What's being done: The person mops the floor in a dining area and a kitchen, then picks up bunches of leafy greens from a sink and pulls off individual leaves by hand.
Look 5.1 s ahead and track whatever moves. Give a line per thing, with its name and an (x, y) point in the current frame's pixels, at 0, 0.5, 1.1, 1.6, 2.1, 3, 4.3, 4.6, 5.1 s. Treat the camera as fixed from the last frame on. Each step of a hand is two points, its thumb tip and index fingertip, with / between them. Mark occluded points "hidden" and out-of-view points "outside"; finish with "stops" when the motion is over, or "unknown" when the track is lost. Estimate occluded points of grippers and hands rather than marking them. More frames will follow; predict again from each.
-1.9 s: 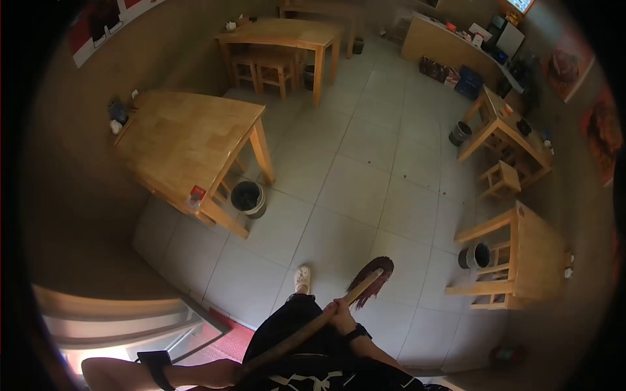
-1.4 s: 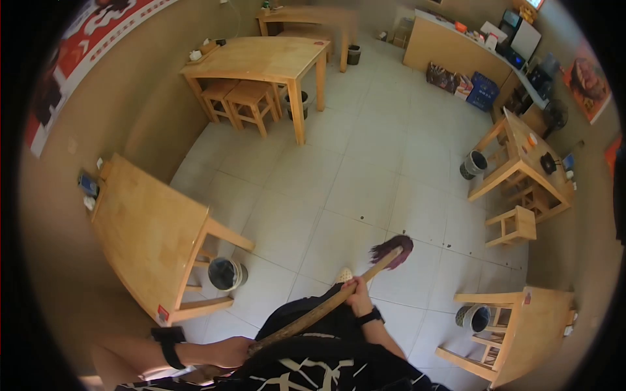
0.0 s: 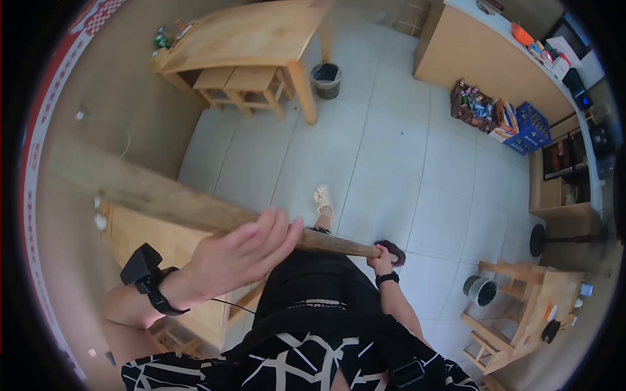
wooden-handled mop with maroon head: (360, 250) (384, 58) outside outside (324, 9) outside outside outside outside
left hand: (268, 239)/(288, 223) outside outside outside outside outside outside outside outside
right hand: (378, 244)/(380, 246) (385, 119)/(390, 124) (358, 12)/(357, 12) outside (324, 10)/(326, 12) (338, 1)/(339, 1) outside outside outside

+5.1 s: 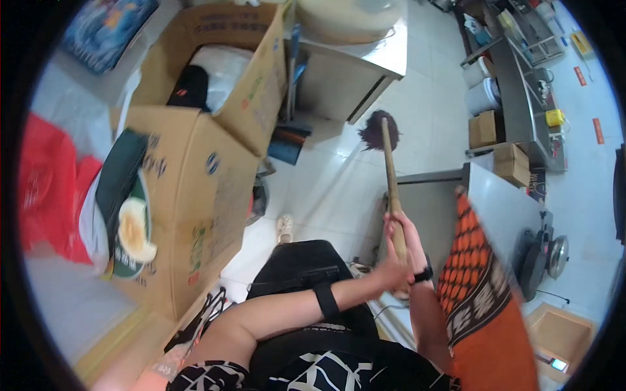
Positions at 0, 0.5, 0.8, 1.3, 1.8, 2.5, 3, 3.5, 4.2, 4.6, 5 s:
wooden-handled mop with maroon head: (392, 184) (452, 112) (452, 78) (449, 33) (454, 13) outside outside outside outside (443, 4) (451, 7)
left hand: (412, 265)/(401, 242) (438, 148)/(437, 155) (462, 94)/(462, 101) (452, 33)/(453, 38) (473, 14)/(474, 20) outside outside outside (492, 11)/(489, 14) (489, 18)/(483, 17) (499, 20)/(493, 21)
right hand: (393, 214)/(391, 212) (461, 131)/(459, 132) (456, 92)/(454, 93) (458, 43)/(456, 45) (458, 21)/(457, 22) outside outside outside (453, 13)/(456, 15) (448, 16)/(450, 18) (454, 22)/(456, 23)

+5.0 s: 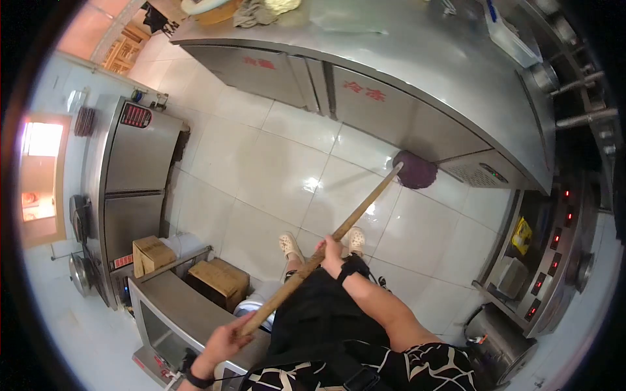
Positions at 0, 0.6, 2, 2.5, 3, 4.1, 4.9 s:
wooden-handled mop with maroon head: (350, 222) (216, 197) (388, 248) (203, 204) (329, 232) (396, 293) (374, 295)
left hand: (254, 342)/(252, 315) (184, 325)/(174, 296) (262, 278)/(292, 258) (75, 268)/(79, 249) (160, 253)/(169, 235) (300, 294)/(313, 276) (277, 276)/(304, 270)
right hand: (325, 236)/(324, 240) (211, 218)/(213, 222) (369, 235)/(364, 238) (157, 203)/(157, 206) (283, 216)/(279, 220) (377, 288)/(370, 285) (356, 272)/(350, 268)

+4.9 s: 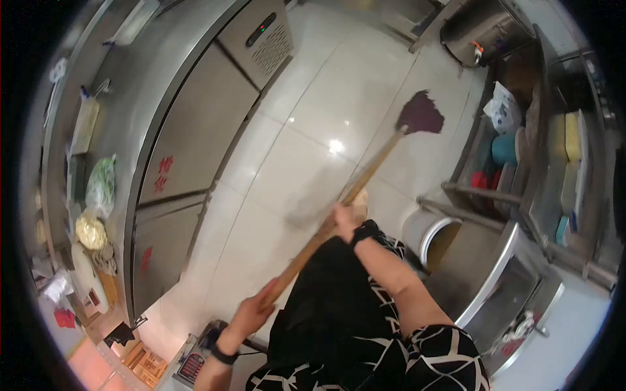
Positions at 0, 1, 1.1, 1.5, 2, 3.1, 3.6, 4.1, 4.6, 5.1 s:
wooden-handled mop with maroon head: (354, 192) (274, 290) (290, 285) (247, 327) (205, 384) (202, 384) outside outside outside (228, 367)
left hand: (275, 307)/(274, 280) (180, 379)/(177, 362) (206, 369)/(204, 352) (218, 377)/(212, 366) outside outside outside outside outside outside
right hand: (336, 202)/(331, 208) (250, 299)/(246, 300) (274, 291)/(274, 289) (269, 288)/(271, 289) (209, 359)/(214, 359) (238, 373)/(222, 367) (206, 305)/(211, 305) (221, 390)/(224, 388) outside (245, 349)/(249, 350)

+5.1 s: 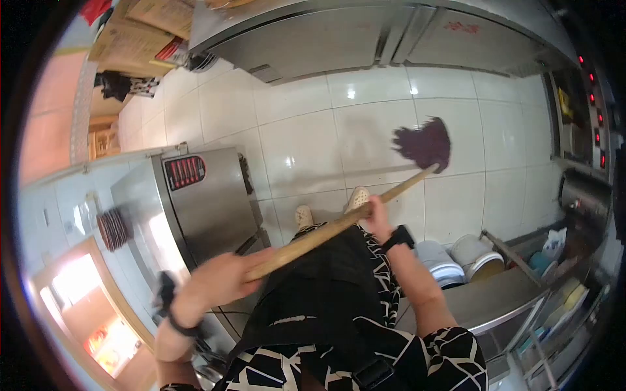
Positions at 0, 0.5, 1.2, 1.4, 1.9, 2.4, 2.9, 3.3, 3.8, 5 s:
wooden-handled mop with maroon head: (385, 197) (378, 204) (291, 212) (382, 229) (415, 258) (410, 253) (404, 247) (360, 213) (359, 243) (332, 271)
left hand: (258, 286)/(272, 250) (258, 274)/(275, 250) (120, 277)/(122, 256) (227, 275)/(240, 257) (292, 308)/(310, 287) unknown
right hand: (368, 198)/(367, 202) (377, 194)/(372, 197) (237, 208)/(238, 206) (351, 216)/(349, 217) (386, 242)/(382, 241) unknown

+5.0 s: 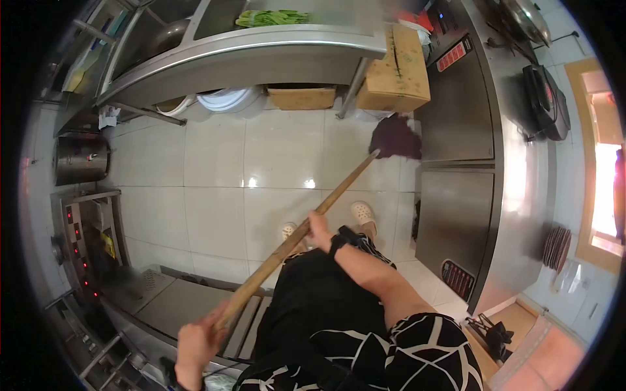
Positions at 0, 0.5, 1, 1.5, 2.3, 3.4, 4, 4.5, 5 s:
wooden-handled mop with maroon head: (331, 199) (227, 247) (365, 240) (239, 212) (374, 283) (382, 305) (408, 325) (427, 321) (424, 308)
left hand: (225, 336)/(223, 307) (111, 353)/(107, 331) (254, 313)/(261, 288) (88, 237)/(95, 215) (264, 298)/(279, 278) (339, 342)/(353, 319) (391, 333)/(403, 325) (394, 334)/(409, 324) (365, 343)/(377, 325)
right hand: (308, 212)/(306, 216) (198, 256)/(198, 261) (346, 237)/(343, 239) (218, 200)/(219, 200) (349, 255)/(344, 254) (361, 282)/(357, 280) (393, 304)/(391, 302) (413, 300)/(410, 298) (409, 289)/(402, 287)

